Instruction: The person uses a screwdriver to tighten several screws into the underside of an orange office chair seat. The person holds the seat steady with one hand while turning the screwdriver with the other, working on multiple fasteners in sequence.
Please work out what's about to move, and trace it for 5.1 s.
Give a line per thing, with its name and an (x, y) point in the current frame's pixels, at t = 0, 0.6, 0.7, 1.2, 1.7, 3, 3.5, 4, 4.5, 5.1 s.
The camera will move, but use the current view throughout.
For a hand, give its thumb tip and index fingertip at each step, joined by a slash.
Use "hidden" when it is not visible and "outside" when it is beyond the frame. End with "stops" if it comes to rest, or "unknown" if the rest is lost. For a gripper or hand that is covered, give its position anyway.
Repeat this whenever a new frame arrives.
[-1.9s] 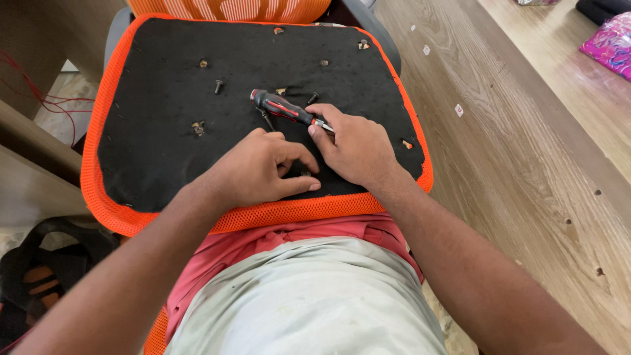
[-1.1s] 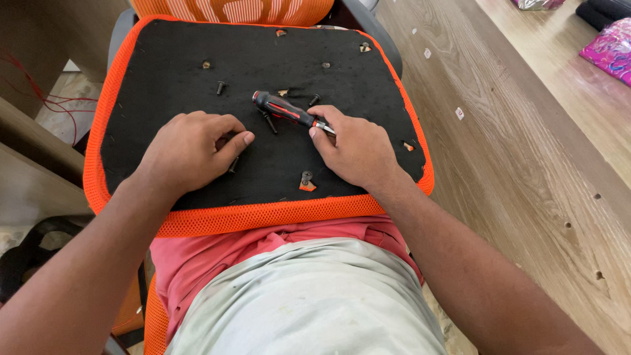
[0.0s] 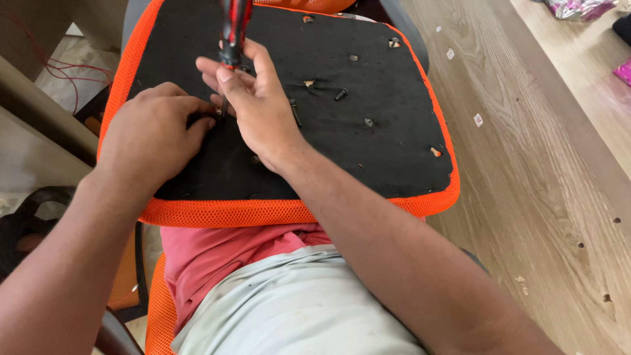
red and black screwdriver: (232, 47) (238, 49) (244, 48) (238, 45) (241, 58) (226, 44) (233, 41) (226, 41) (221, 43) (229, 45)
left hand: (210, 122)/(206, 113) (219, 118)/(206, 113) (220, 121)/(207, 113) (221, 116)/(213, 109) (222, 115)/(207, 116) (226, 111)/(210, 111) (224, 108)/(214, 106) (219, 101)/(217, 94) (220, 103)/(216, 107) (224, 105)/(219, 98)
right hand: (224, 70)/(228, 43) (222, 82)/(223, 56) (226, 80)/(227, 52) (220, 82)/(224, 48) (218, 86)/(227, 43) (220, 83)/(221, 72) (225, 87)/(220, 69) (222, 94)/(217, 74) stops

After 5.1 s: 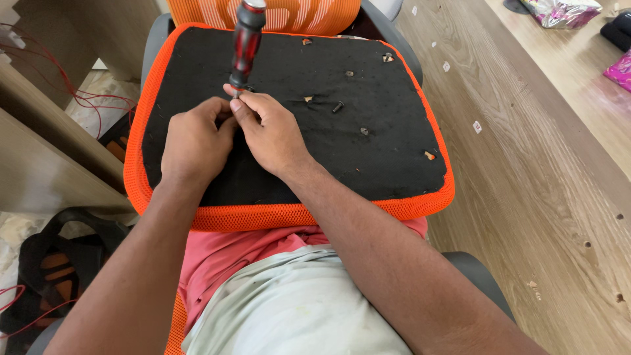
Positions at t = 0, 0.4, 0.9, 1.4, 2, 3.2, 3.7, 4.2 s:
red and black screwdriver: (242, 65) (245, 65) (295, 47) (311, 61) (319, 61) stops
left hand: (236, 118)/(232, 112) (237, 121)/(233, 110) (234, 129)/(238, 116) (231, 134)/(237, 125) (245, 112)/(232, 111) (231, 106)/(230, 100) (216, 100)/(217, 105) (220, 101)/(219, 105)
right hand: (236, 105)/(227, 89) (236, 102)/(227, 92) (275, 73)/(270, 78) (299, 94)/(292, 101) (304, 91)/(297, 95) (299, 94)/(293, 101) stops

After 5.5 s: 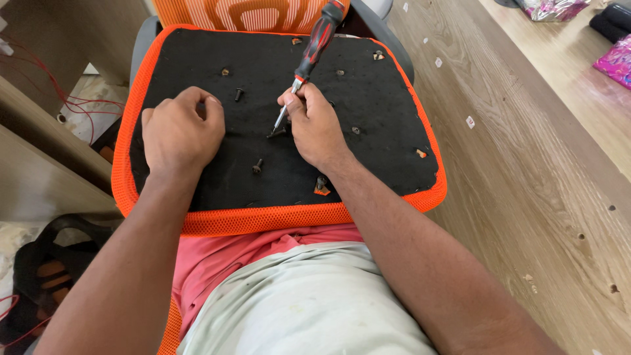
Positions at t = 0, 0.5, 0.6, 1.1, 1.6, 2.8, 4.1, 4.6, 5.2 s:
red and black screwdriver: (307, 63) (307, 65) (307, 64) (255, 61) (212, 63) (216, 62) (219, 63) stops
left hand: (211, 100)/(211, 110) (213, 101)/(210, 112) (216, 106)/(216, 115) (222, 140)/(216, 128) (221, 136)/(215, 127) (220, 127)/(220, 124) (220, 123)/(217, 114) (222, 120)/(219, 112) (220, 119)/(220, 110)
right hand: (286, 94)/(283, 103) (287, 95)/(282, 103) (287, 96)/(282, 102) (247, 98)/(245, 102) (209, 103)/(208, 101) (220, 109)/(209, 85) stops

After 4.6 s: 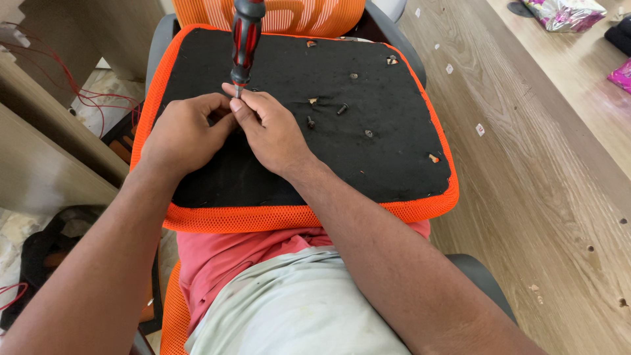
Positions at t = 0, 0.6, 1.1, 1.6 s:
red and black screwdriver: (242, 61) (240, 60) (231, 53) (232, 52)

